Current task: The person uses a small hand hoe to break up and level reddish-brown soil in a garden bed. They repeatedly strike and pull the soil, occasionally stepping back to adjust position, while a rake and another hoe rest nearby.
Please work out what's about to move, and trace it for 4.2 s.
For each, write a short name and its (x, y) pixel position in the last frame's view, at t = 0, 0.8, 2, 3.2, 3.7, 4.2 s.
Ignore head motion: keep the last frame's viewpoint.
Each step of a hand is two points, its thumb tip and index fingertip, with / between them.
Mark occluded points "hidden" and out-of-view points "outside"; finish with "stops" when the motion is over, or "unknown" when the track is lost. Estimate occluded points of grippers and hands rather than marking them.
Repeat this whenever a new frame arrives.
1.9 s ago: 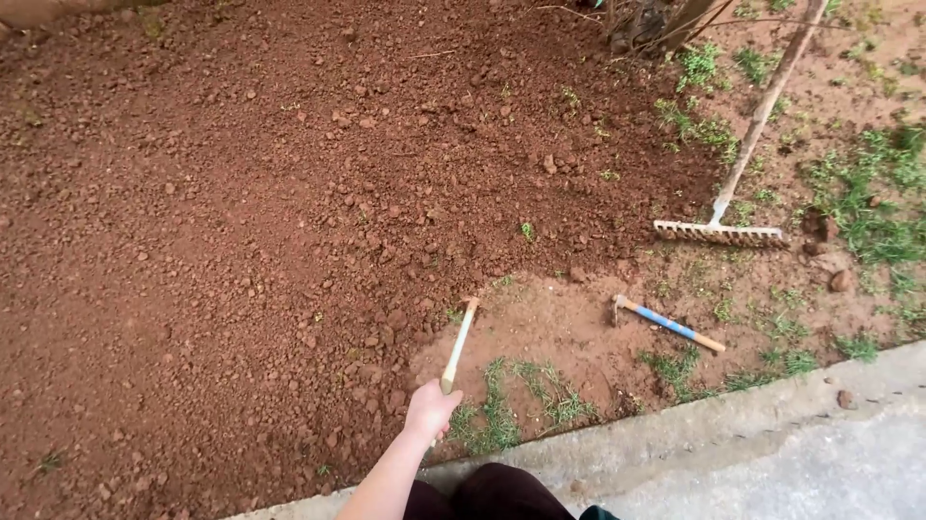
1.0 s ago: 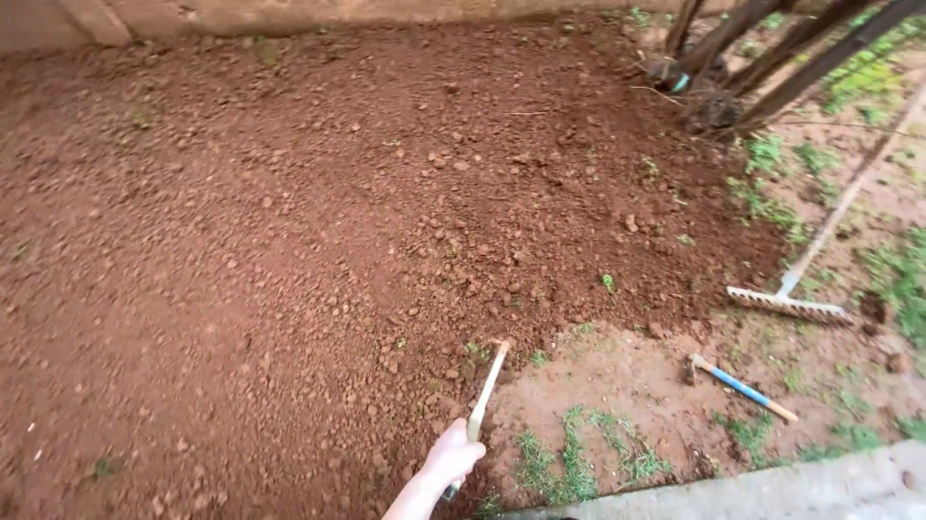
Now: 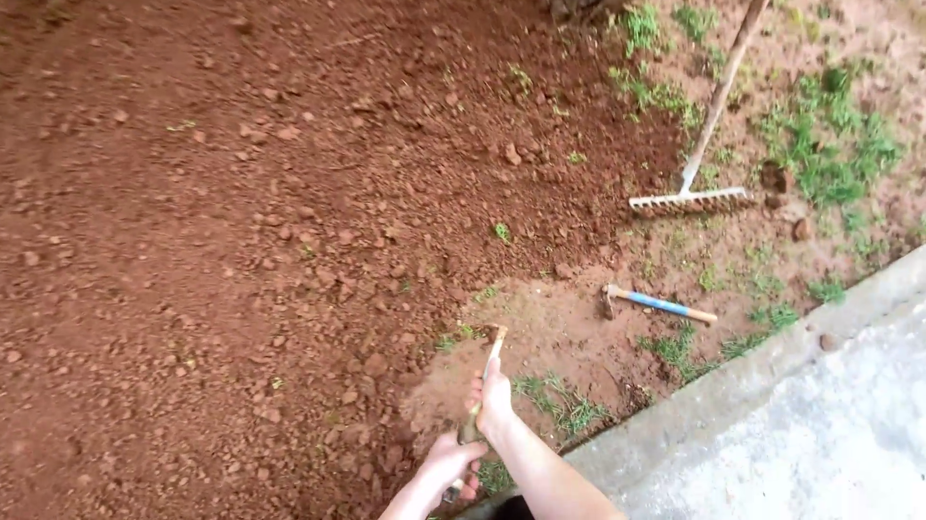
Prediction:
hand hoe with pale green handle: (482, 393) (521, 303) (513, 288) (478, 337) (485, 311) (505, 294)
left hand: (486, 449)/(476, 451) (525, 350)/(515, 364) (515, 339)/(512, 347) (475, 367)/(460, 364) (477, 357)/(468, 352) (490, 336)/(483, 332)
right hand: (497, 357)/(477, 375) (523, 286)/(543, 273) (526, 243)/(509, 271) (478, 332)/(504, 306) (482, 323)/(476, 318) (513, 274)/(507, 280)

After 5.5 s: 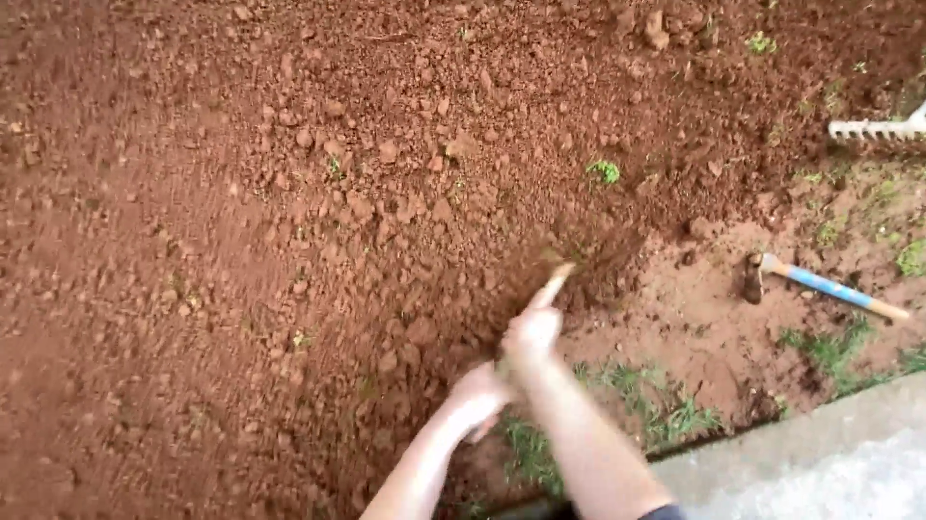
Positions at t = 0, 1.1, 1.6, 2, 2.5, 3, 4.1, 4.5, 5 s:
hand hoe with pale green handle: (528, 332) (537, 350) (490, 403) (500, 387) (514, 349) (464, 404) (610, 304) (615, 351) (627, 333)
left hand: (509, 390)/(509, 384) (516, 433)/(516, 400) (484, 492)/(481, 487) (486, 460)/(492, 459) (490, 430)/(492, 404) (463, 481)/(456, 483) (598, 374)/(586, 385) (613, 431)/(605, 411) (652, 409)/(650, 418)
right hand: (529, 338)/(523, 313) (551, 304)/(550, 297) (497, 375)/(479, 387) (491, 380)/(507, 363) (508, 338)/(519, 323) (473, 397)/(465, 376) (623, 270)/(648, 228) (636, 299)/(606, 309) (614, 328)/(623, 290)

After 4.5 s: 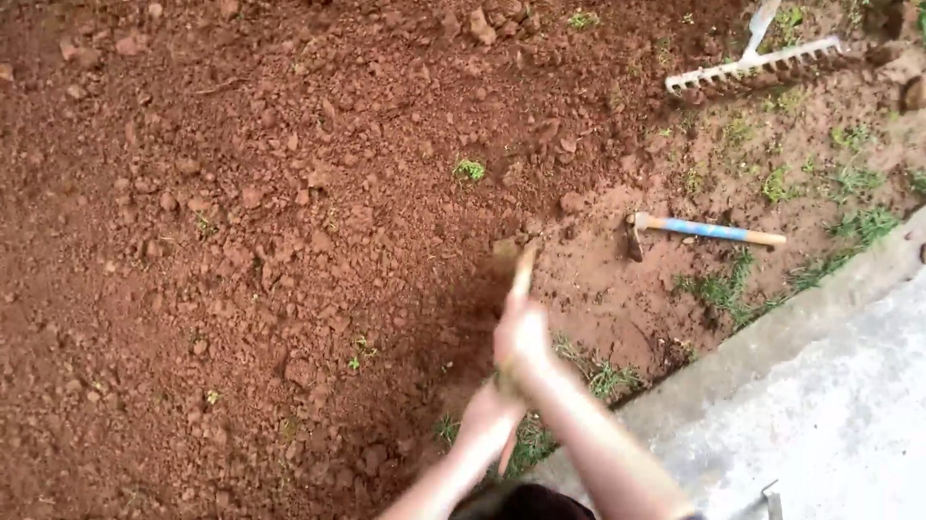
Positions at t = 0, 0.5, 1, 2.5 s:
hand hoe with pale green handle: (514, 332) (522, 312) (610, 218) (612, 182)
left hand: (519, 410)/(516, 391) (543, 381)/(541, 390) (599, 257)/(595, 272) (591, 238)/(578, 229)
right hand: (524, 278)/(504, 293) (519, 308)/(523, 269) (592, 213)/(617, 186) (635, 153)/(614, 168)

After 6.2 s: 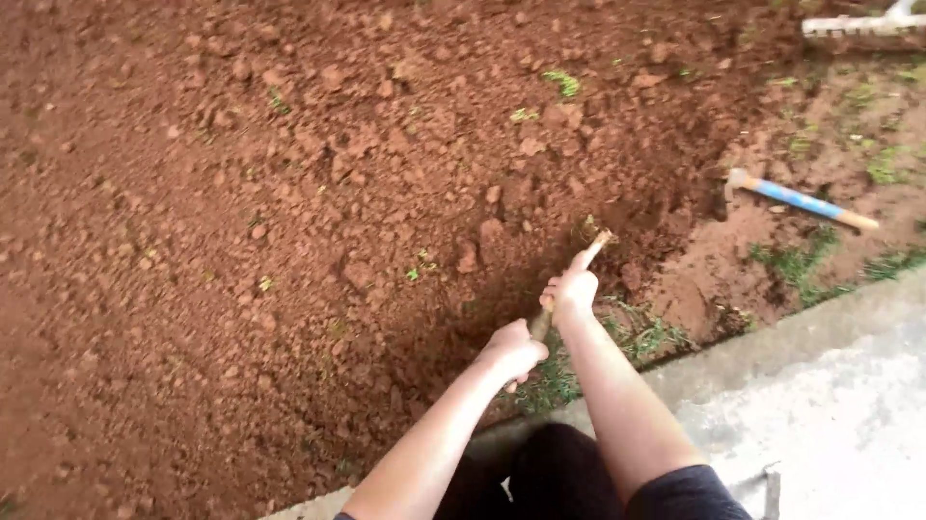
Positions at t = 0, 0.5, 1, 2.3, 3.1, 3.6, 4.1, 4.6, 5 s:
hand hoe with pale green handle: (561, 293) (494, 363) (452, 395) (648, 352) (598, 345) (595, 339) (607, 338) (757, 271) (633, 307)
small hoe with blue and wood handle: (796, 199) (796, 199) (796, 199) (796, 199) (796, 199) (773, 234) outside outside outside
left hand: (536, 366)/(529, 354) (472, 438)/(472, 422) (430, 467)/(431, 454) (642, 426)/(618, 425) (591, 428)/(578, 410) (588, 418)/(568, 414) (616, 399)/(590, 383) (731, 323)/(715, 312) (658, 368)/(648, 364)
right hand: (577, 270)/(560, 292) (494, 333)/(501, 335) (472, 359)/(460, 360) (688, 280)/(675, 308) (714, 268)/(726, 260) (772, 226)/(774, 231) (922, 210)/outside (805, 244)/(764, 253) (655, 261)/(631, 282)

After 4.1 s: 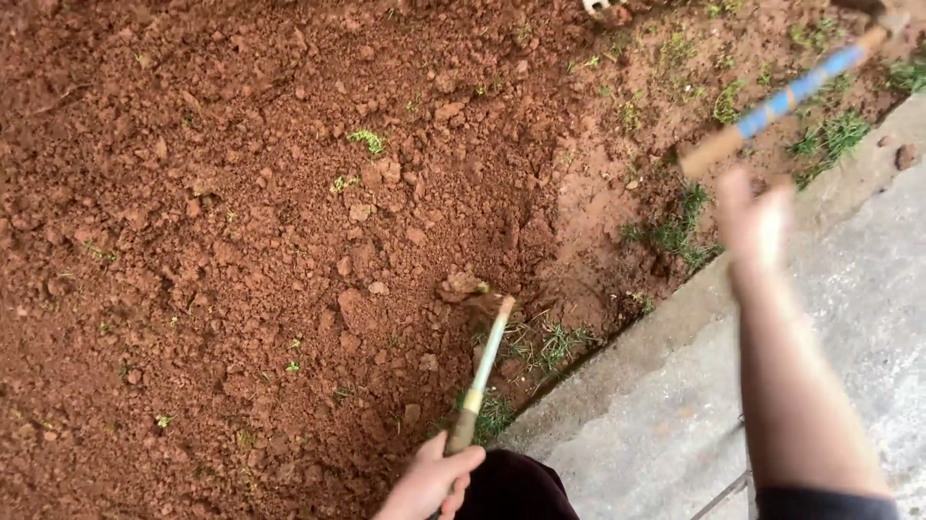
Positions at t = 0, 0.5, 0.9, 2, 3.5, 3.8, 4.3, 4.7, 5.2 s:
hand hoe with pale green handle: (479, 383) (612, 266) (506, 337) (576, 197) (512, 405) (561, 404) (511, 430) (459, 426) (466, 412)
left hand: (488, 452)/(476, 431) (596, 329)/(590, 316) (533, 400)/(531, 393) (567, 268)/(566, 263) (514, 484)/(510, 474) (542, 467)/(546, 442) (494, 512)/(498, 491) (445, 512)/(448, 496) (445, 486)/(445, 475)
right hand: (723, 175)/(753, 201) (647, 227)/(616, 244) (520, 281)/(504, 308) (591, 160)/(576, 182) (524, 361)/(509, 385) (579, 353)/(556, 379) (527, 383)/(513, 414) (478, 379)/(458, 406) (479, 358)/(458, 383)

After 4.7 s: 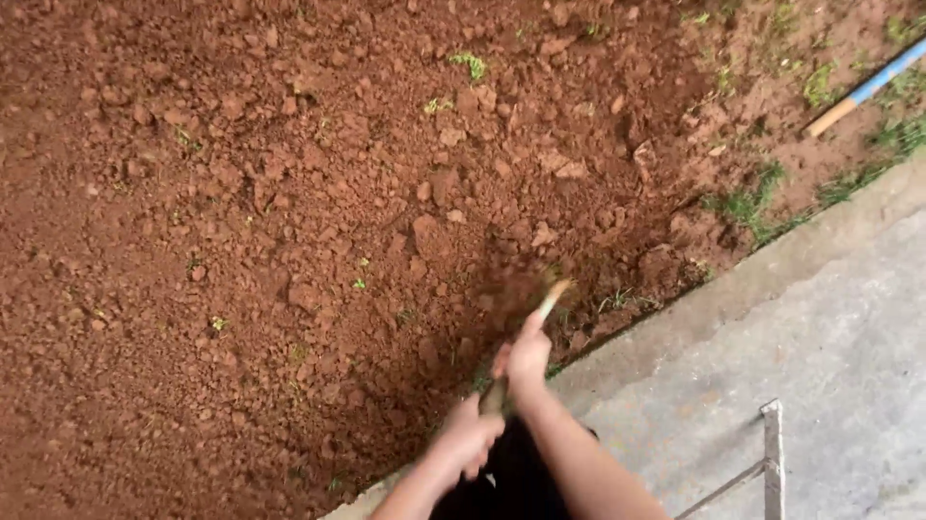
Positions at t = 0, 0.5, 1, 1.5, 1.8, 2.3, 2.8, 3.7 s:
hand hoe with pale green handle: (515, 357) (524, 344) (531, 341) (526, 360) (542, 351) (533, 374) (545, 341) (547, 333)
left hand: (499, 432)/(500, 420) (499, 409)/(499, 400) (512, 417)/(513, 408) (517, 432)/(514, 425) (544, 424)/(539, 418) (533, 441)/(530, 434) (553, 402)/(552, 408) (563, 382)/(563, 387)
right hand: (535, 317)/(513, 341) (541, 296)/(516, 319) (548, 302)/(526, 324) (538, 313)/(518, 339) (545, 303)/(531, 329) (542, 317)/(527, 344) (553, 281)/(539, 307) (545, 292)/(540, 311)

